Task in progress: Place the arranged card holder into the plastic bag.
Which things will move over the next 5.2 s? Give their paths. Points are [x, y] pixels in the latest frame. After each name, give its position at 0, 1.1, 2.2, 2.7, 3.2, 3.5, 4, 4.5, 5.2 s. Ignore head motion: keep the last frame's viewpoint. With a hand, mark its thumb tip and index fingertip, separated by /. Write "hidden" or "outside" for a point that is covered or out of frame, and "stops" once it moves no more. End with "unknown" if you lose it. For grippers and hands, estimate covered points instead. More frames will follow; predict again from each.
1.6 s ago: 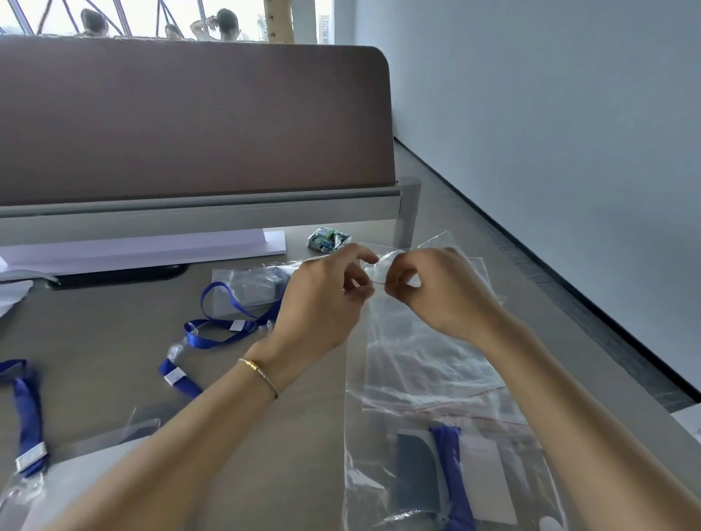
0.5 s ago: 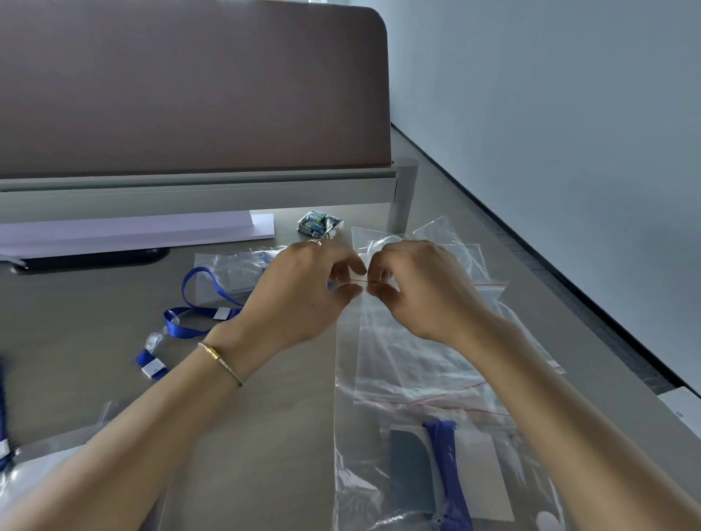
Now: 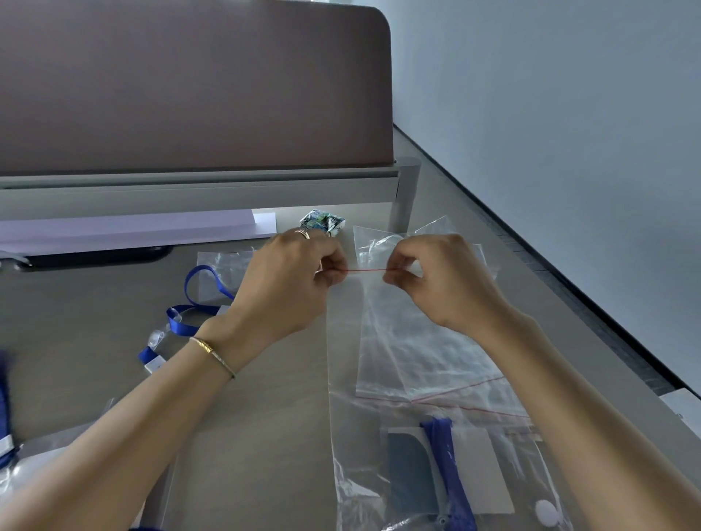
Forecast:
clear zip bag containing a dark card holder and lanyard: [429, 407] [425, 399] [404, 386] [405, 420] [396, 417] [390, 370] [383, 352] [376, 339] [366, 334]
left hand: [335, 274]/[344, 273] [331, 280]/[343, 282] [312, 247]/[333, 240] [396, 372]/[415, 376] outside/[431, 431] [372, 427]/[382, 427] [343, 370]/[358, 342] [345, 354]/[358, 346] [325, 320]/[327, 302]
right hand: [384, 275]/[388, 273] [395, 270]/[393, 273] [437, 245]/[431, 247] [429, 368]/[419, 369] outside/[417, 432] [439, 425]/[424, 391] [422, 362]/[402, 326] [431, 351]/[397, 332] [399, 324]/[389, 303]

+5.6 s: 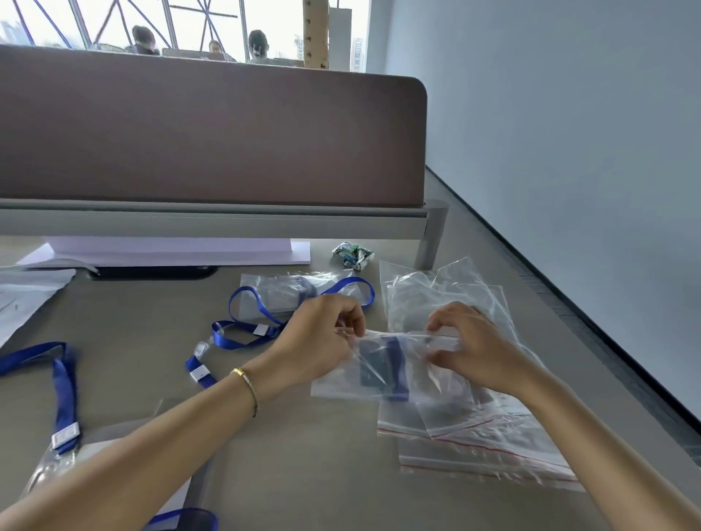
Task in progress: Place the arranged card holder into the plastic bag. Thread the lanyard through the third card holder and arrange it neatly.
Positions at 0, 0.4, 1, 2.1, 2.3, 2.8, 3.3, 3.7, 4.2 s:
clear zip bag containing a dark card holder and lanyard: [386, 366] [352, 298] [297, 270] [295, 283] stops
clear card holder with white card: [96, 447] [96, 447] [96, 447] [68, 497] [56, 498] [115, 378] [155, 328] [153, 321] [147, 328]
blue lanyard with black buckle: [268, 317] [268, 317] [268, 317] [232, 335] [222, 335] [254, 324] [255, 331] [242, 330] [259, 327]
left hand: [338, 337]/[360, 337] [310, 275]/[314, 260] [257, 281]/[238, 232] [123, 486]/[143, 418] [116, 496]/[124, 420] [143, 350]/[141, 346] [165, 351]/[176, 311] [165, 344]/[171, 308] [176, 315]/[190, 319]
right hand: [424, 357]/[426, 339] [411, 313]/[402, 285] [350, 275]/[352, 259] [222, 344]/[205, 352] [216, 343]/[198, 355] [268, 317]/[252, 322] [264, 328]/[272, 337] [252, 316]/[221, 315] [227, 292]/[242, 310]

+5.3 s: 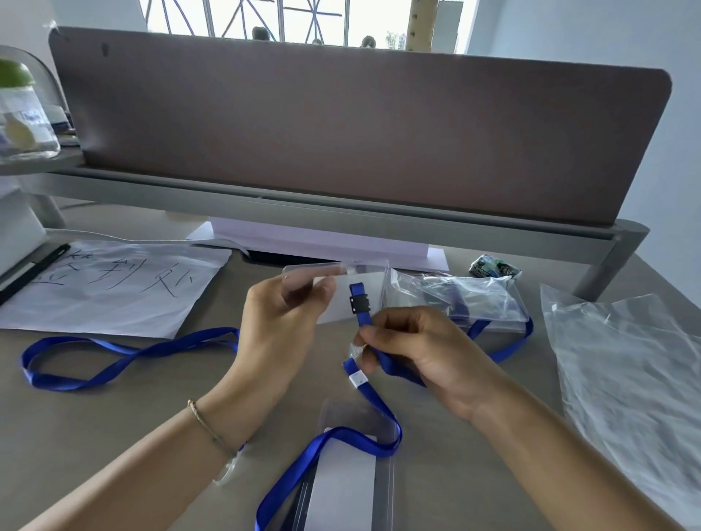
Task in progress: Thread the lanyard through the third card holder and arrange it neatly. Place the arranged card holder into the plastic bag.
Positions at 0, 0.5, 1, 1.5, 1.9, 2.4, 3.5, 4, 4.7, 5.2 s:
clear card holder with white card: [342, 293] [361, 308] [347, 373] [329, 279] [328, 261] [346, 383] [357, 305] [392, 295] outside outside
blue lanyard with black buckle: [378, 339] [351, 346] [368, 358] [369, 323] [341, 330] [334, 369] [362, 306] [386, 292] outside outside
clear zip bag with red seal line: [630, 389] [630, 389] [630, 389] [630, 389] [630, 389] [630, 389] [630, 389] [630, 389] [630, 389] [631, 411]
left hand: [328, 278]/[344, 269] [330, 272]/[348, 277] [358, 323]/[339, 357] [311, 257]/[324, 268] [279, 246]/[304, 248] [346, 316]/[349, 340] [338, 287]/[356, 288] [359, 308]/[368, 305] [643, 450]/[658, 458] outside
right hand: [361, 332]/[356, 347] [355, 373]/[358, 389] [380, 331]/[396, 361] [363, 309]/[367, 344] [334, 335]/[346, 372] [368, 355]/[377, 379] [365, 322]/[365, 352] [408, 301]/[401, 320] outside outside

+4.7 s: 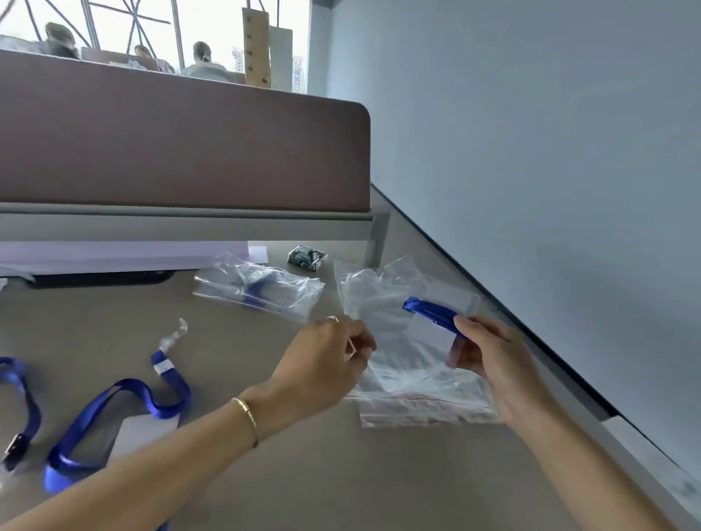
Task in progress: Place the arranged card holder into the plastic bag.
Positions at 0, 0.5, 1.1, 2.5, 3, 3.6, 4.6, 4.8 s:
clear card holder with white card: [438, 320] [503, 374] [487, 355] [428, 327] [428, 406] [358, 414] [354, 429] [358, 428]
blue lanyard with black buckle: [434, 313] [498, 371] [484, 356] [427, 327] [428, 408] [367, 415] [361, 435] [359, 433]
clear zip bag with red seal line: [405, 334] [399, 336] [413, 340] [409, 277] [410, 280] [358, 366] [350, 375] [353, 378]
left hand: [365, 348]/[374, 350] [428, 358]/[423, 364] [447, 351]/[439, 357] [375, 226]/[381, 213] [367, 122]/[368, 114] [344, 327]/[357, 324] [333, 372]/[333, 354] [345, 344]/[354, 342]
right hand: [456, 320]/[443, 334] [516, 366]/[503, 381] [496, 357]/[494, 376] [530, 248]/[511, 236] [588, 170]/[562, 162] [386, 328]/[368, 320] [358, 384]/[356, 360] [362, 353]/[357, 350]

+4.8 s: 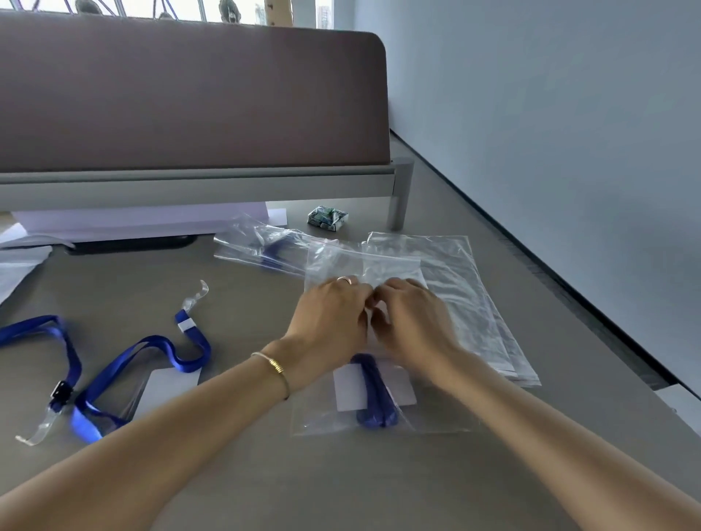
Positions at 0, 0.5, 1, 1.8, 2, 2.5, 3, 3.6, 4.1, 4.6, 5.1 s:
blue lanyard with black buckle: [375, 392] [373, 392] [378, 393] [381, 383] [379, 376] [380, 378] [379, 380] [377, 381] [378, 385] [377, 388] [377, 391]
clear zip bag with red seal line: [375, 339] [376, 342] [370, 343] [367, 340] [364, 335] [363, 336] [361, 338] [352, 335] stops
left hand: [359, 303]/[369, 302] [360, 289]/[365, 277] [317, 252]/[312, 242] [311, 257]/[306, 244] [308, 259]/[309, 248] [304, 255]/[310, 242] [308, 254]/[308, 252] [297, 247]/[296, 248] [297, 248]/[294, 248] [287, 249]/[285, 250] [284, 249]/[281, 250]
right hand: [378, 313]/[373, 310] [379, 293]/[384, 285] [371, 283]/[375, 256] [323, 259]/[313, 254] [319, 257]/[310, 253] [327, 257]/[319, 257] [334, 260]/[325, 259] [325, 251]/[327, 250] [346, 250]/[344, 249] [374, 252]/[361, 255] [379, 246]/[374, 254]

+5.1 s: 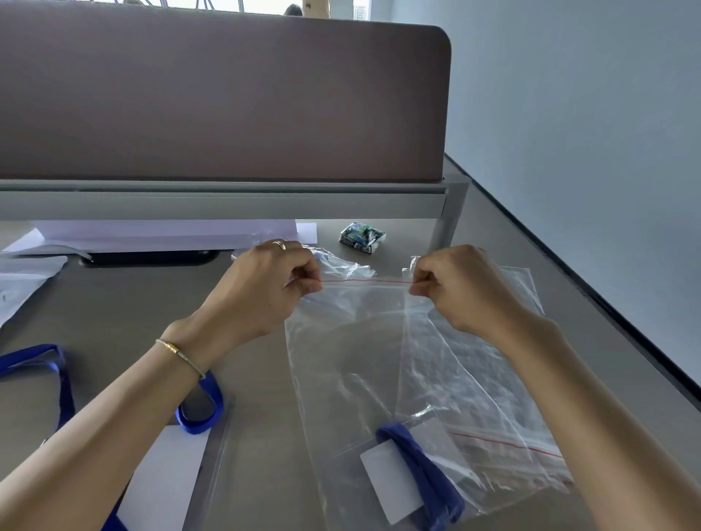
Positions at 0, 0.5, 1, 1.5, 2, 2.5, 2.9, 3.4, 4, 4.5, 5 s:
clear card holder with white card: [412, 471] [412, 470] [413, 471] [412, 465] [424, 490] [422, 510] [404, 415] [400, 418] [402, 388] [403, 377] [405, 368]
blue lanyard with black buckle: [423, 476] [423, 477] [424, 478] [420, 473] [429, 492] [423, 512] [404, 415] [399, 418] [403, 389] [405, 381] [406, 372]
clear zip bag with red seal line: [394, 400] [395, 398] [406, 398] [407, 392] [409, 425] [410, 435] [400, 397] [405, 390] [394, 381] [399, 368] [407, 361]
left hand: [315, 283]/[312, 285] [312, 282]/[310, 284] [299, 284]/[318, 278] [309, 281]/[326, 248] [418, 467]/[402, 440] outside/[401, 486] [349, 386]/[357, 380] [379, 446]/[394, 391] [356, 362]/[347, 383] [373, 340]/[348, 325] [367, 329]/[363, 321]
right hand: [428, 282]/[421, 293] [436, 280]/[423, 285] [452, 275]/[432, 273] [460, 266]/[438, 260] [425, 448]/[411, 432] [491, 520]/[424, 474] [485, 398]/[440, 398] [436, 424]/[410, 379] [422, 389]/[436, 388] [435, 378]/[437, 352] [435, 380]/[441, 293]

